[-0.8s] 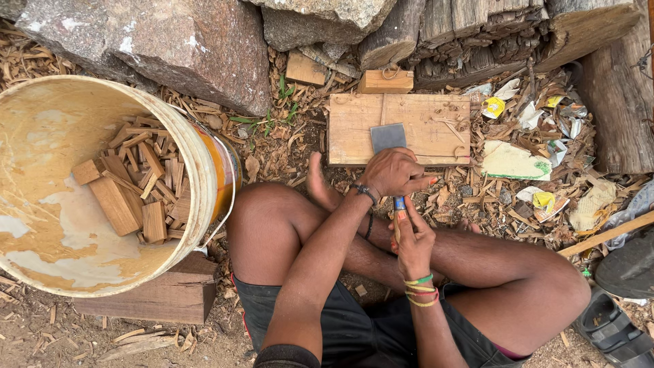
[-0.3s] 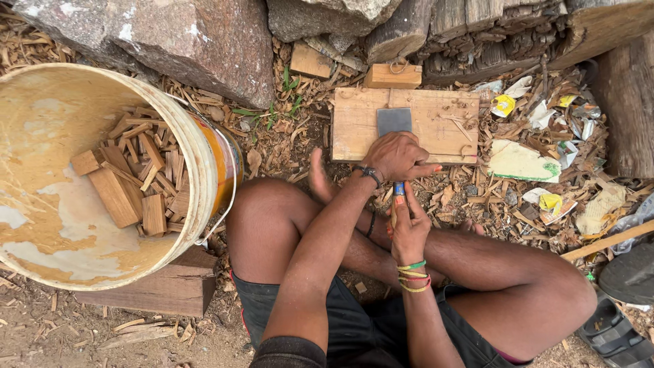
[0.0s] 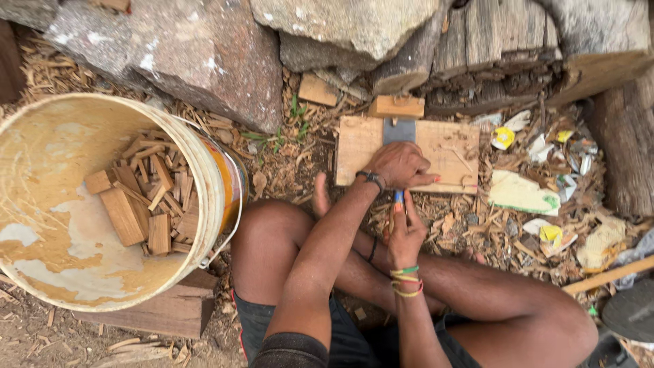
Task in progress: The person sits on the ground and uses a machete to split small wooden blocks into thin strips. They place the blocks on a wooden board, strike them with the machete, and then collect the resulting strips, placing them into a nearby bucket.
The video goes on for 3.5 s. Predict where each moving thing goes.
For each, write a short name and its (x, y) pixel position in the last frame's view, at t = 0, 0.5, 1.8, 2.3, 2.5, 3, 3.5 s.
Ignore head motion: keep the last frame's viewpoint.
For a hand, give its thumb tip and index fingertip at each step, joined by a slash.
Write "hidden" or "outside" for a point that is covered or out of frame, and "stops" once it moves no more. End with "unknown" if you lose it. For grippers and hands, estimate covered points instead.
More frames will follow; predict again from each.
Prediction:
wide metal scraper with wooden handle: (399, 174) (404, 175) (452, 202) (414, 204) (409, 208) (407, 205) (401, 200)
left hand: (436, 179)/(409, 176) (433, 181)/(428, 166) (389, 154)/(378, 135) (440, 206)/(439, 178) (445, 217)/(433, 207) (443, 212)/(426, 205) (437, 198)/(416, 195)
right hand: (397, 207)/(405, 190) (409, 204)/(411, 188) (449, 234)/(459, 214) (421, 239)/(425, 220) (418, 240)/(420, 221) (415, 238)/(416, 219) (403, 233)/(409, 214)

